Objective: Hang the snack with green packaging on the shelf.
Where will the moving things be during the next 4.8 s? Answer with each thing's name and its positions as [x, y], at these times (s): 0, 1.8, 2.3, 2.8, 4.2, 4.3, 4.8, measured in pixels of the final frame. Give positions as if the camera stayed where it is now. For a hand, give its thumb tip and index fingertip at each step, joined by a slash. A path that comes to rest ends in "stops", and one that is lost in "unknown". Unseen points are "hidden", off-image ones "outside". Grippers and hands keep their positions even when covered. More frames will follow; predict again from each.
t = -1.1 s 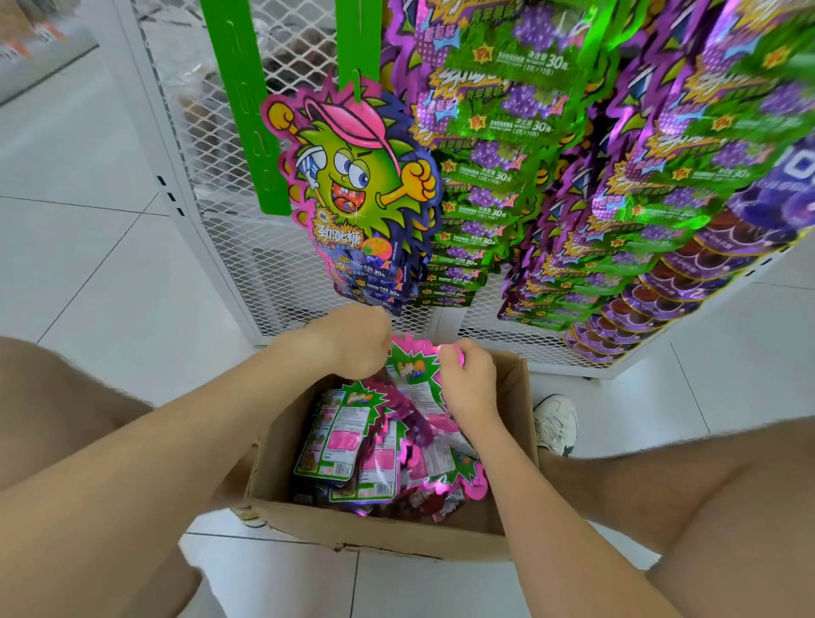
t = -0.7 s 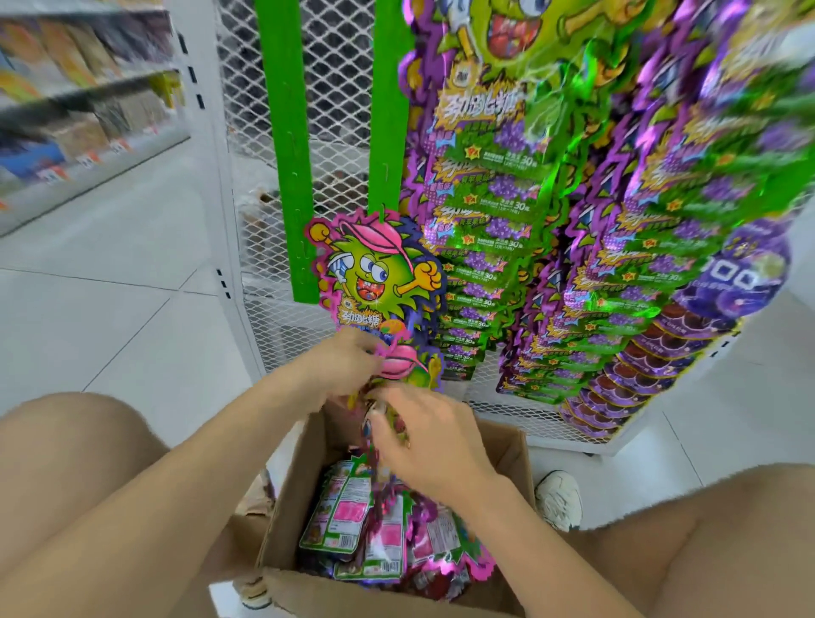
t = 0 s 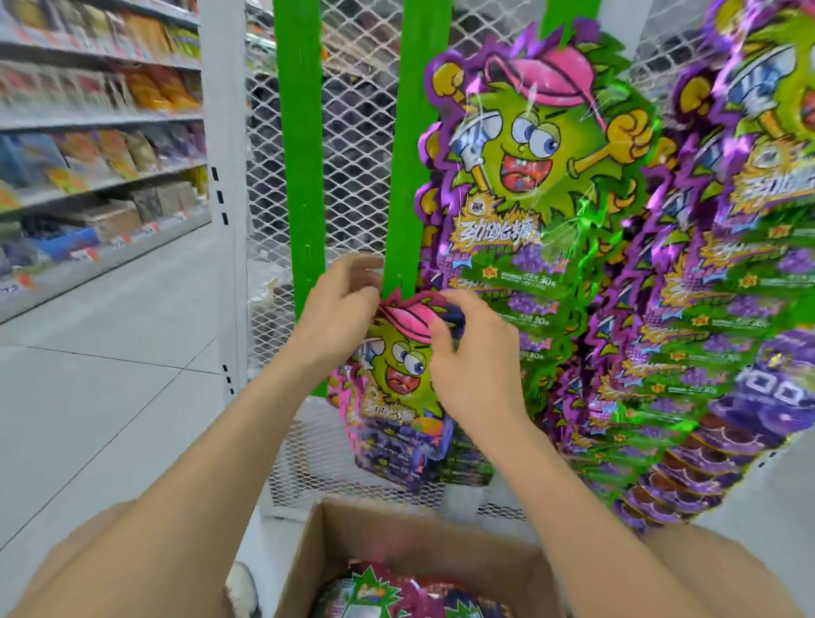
green monster candy packet: [405, 370] [364, 390] stops
green monster candy packet: hidden outside outside [438, 616] [404, 376] [398, 340] [395, 320]
left hand: [371, 302]/[385, 271] [375, 572]/[371, 562] unknown
right hand: [434, 317]/[436, 291] outside outside [478, 593]/[477, 607] [415, 319]/[418, 305] [422, 283]/[426, 275] [414, 225]/[426, 231]

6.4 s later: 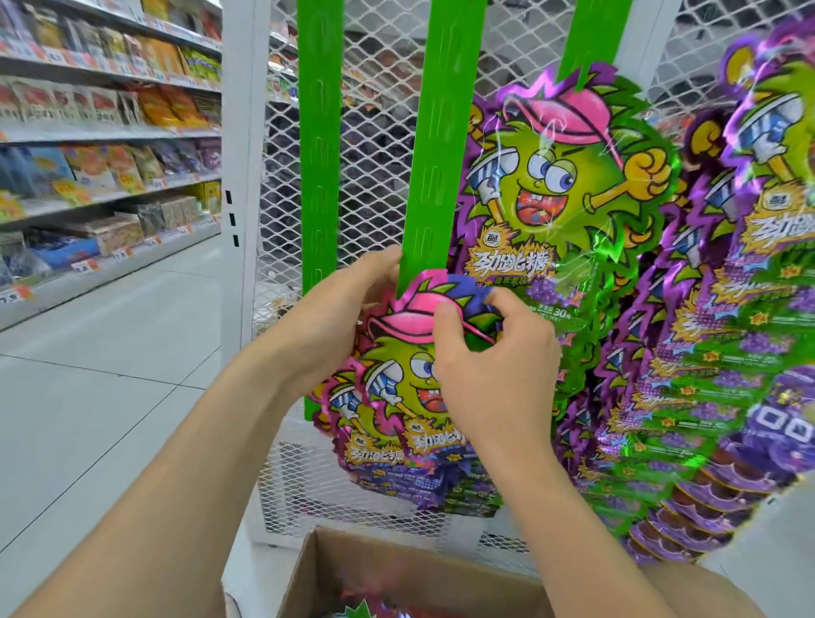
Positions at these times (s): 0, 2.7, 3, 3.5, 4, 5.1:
green monster candy packet: hidden [449, 553] [431, 495] [418, 376] [442, 342] [426, 322]
left hand: [402, 253]/[430, 291] outside/[461, 573] [434, 499]/[446, 504] [425, 367]/[409, 325] [407, 231]/[420, 196] [443, 176]/[435, 232]
right hand: [444, 298]/[454, 324] [453, 562]/[456, 541] [478, 462]/[493, 440] [523, 341]/[515, 342] [501, 239]/[501, 251] [451, 180]/[483, 221]

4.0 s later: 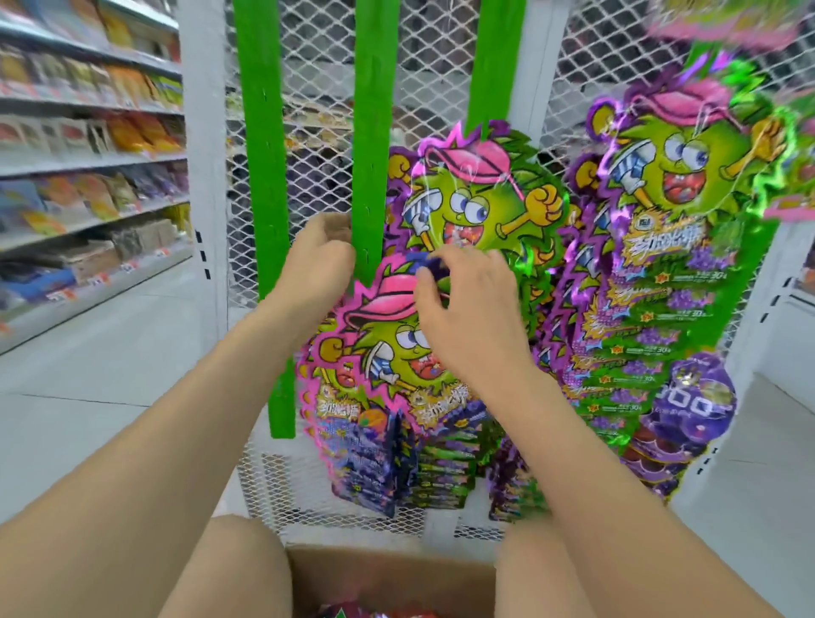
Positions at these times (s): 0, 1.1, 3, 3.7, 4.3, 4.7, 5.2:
green monster candy packet: [407, 350] [386, 332] [355, 409] stops
green monster candy packet: hidden hidden outside [343, 558] [374, 406] [393, 304] [399, 290]
left hand: [352, 262]/[364, 230] [374, 218]/[378, 260] [316, 551]/[305, 564] [324, 531]/[333, 529] [308, 373]/[324, 350] [347, 210]/[354, 214] [366, 195]/[362, 198]
right hand: [424, 267]/[430, 275] [381, 221]/[410, 252] [351, 610]/[348, 600] [366, 534]/[373, 512] [391, 382]/[386, 371] [381, 226]/[385, 200] [374, 190]/[380, 180]

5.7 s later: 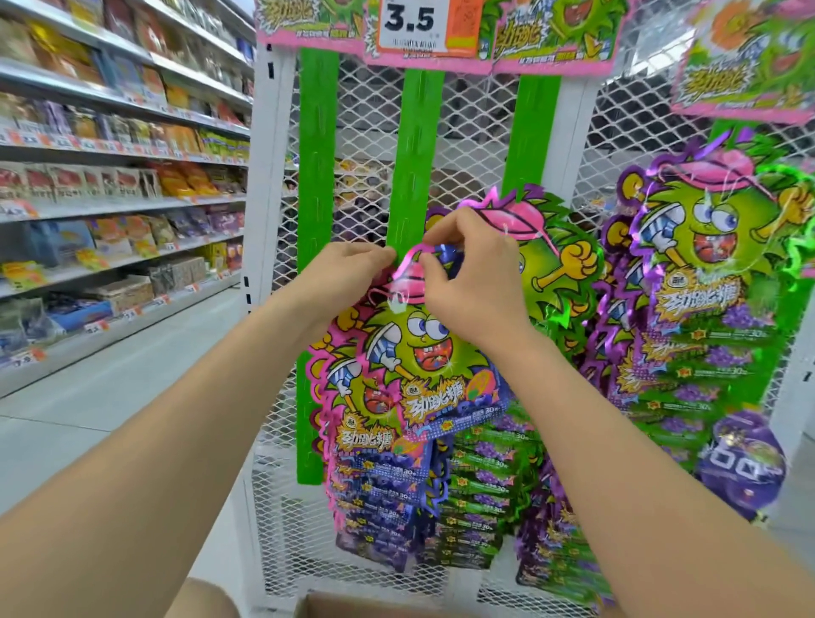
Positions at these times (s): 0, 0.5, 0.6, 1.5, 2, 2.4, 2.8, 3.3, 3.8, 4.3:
green monster candy packet: [430, 347] [412, 332] [411, 337] [381, 368] stops
green monster candy packet: outside outside outside outside outside outside outside [360, 551] [425, 308] [442, 296]
left hand: [397, 250]/[401, 260] [408, 250]/[410, 269] [405, 256]/[408, 270] [384, 492]/[394, 486] unknown
right hand: [427, 259]/[431, 247] [417, 233]/[431, 221] [416, 239]/[432, 227] [396, 550]/[394, 564] outside outside outside [402, 476]/[393, 485] [432, 213]/[427, 202] [436, 191]/[442, 173]

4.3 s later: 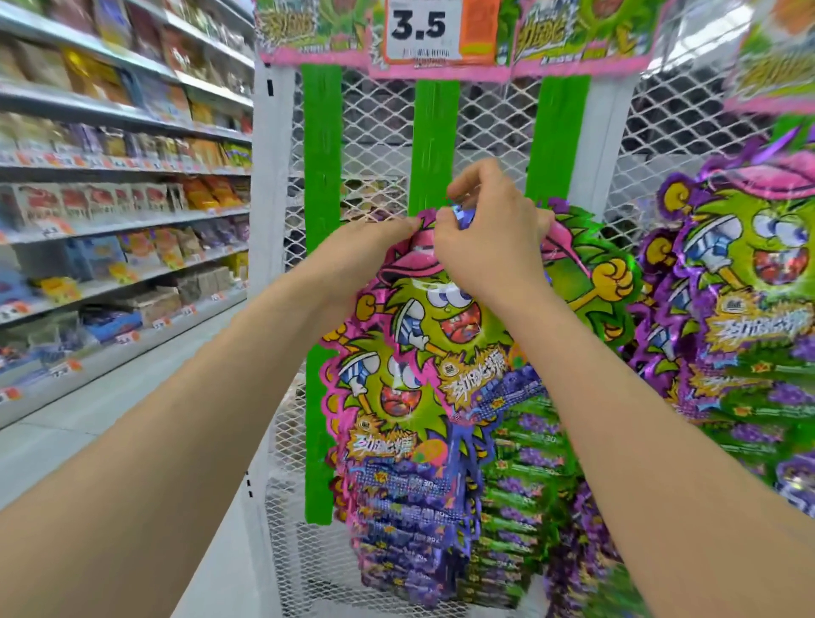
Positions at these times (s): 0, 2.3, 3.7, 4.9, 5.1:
green monster candy packet: [458, 319] [388, 355] [388, 355] hidden hidden
green monster candy packet: hidden outside [466, 311] [409, 376] [409, 376]
left hand: [426, 224]/[424, 243] outside [392, 198]/[407, 208] [435, 415]/[431, 408] outside/[431, 617]
right hand: [448, 209]/[454, 190] outside [474, 208]/[472, 193] [459, 447]/[449, 432] outside/[450, 611]

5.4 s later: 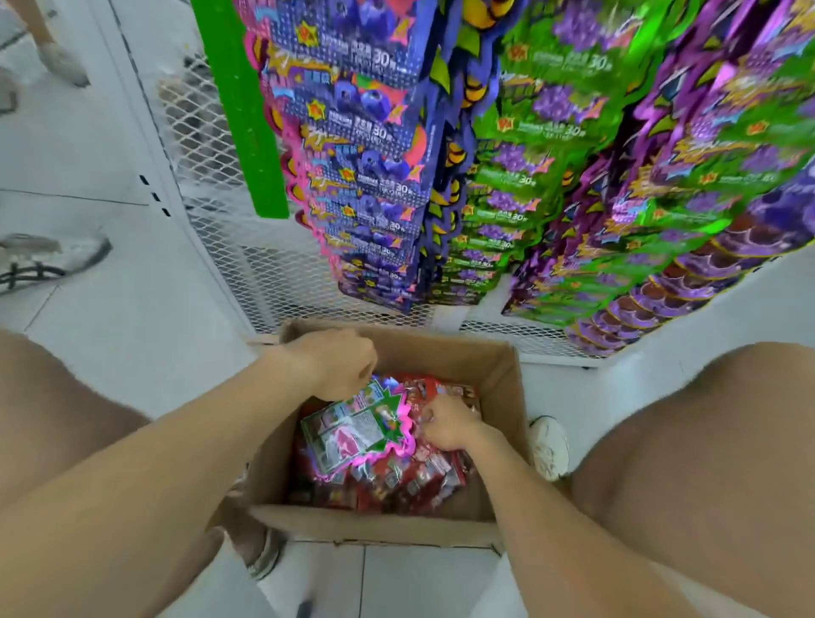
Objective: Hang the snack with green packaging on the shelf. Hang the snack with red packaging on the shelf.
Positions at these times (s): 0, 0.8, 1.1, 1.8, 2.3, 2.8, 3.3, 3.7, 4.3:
red snack packet: [420, 401] [418, 422] [405, 376] [375, 334] [350, 322] [314, 315] [326, 297] [336, 351] [338, 284]
green plastic hanging strip: [244, 115] [244, 115] [244, 115] [244, 115] outside [193, 27] [161, 23] [251, 73] [279, 50]
left hand: [358, 374]/[352, 385] [346, 384]/[347, 397] [391, 373]/[389, 359] [349, 316]/[364, 305] [281, 160]/[226, 153] [287, 209]/[278, 210] [242, 238]/[240, 255] [302, 243]/[310, 255] [326, 215]/[345, 254]
right hand: [433, 427]/[435, 437] [420, 423]/[434, 420] [406, 360]/[404, 365] [399, 303]/[412, 285] [362, 315]/[386, 317] [327, 282]/[314, 279] [349, 279]/[334, 224] [354, 303]/[328, 306] [353, 232]/[349, 242]

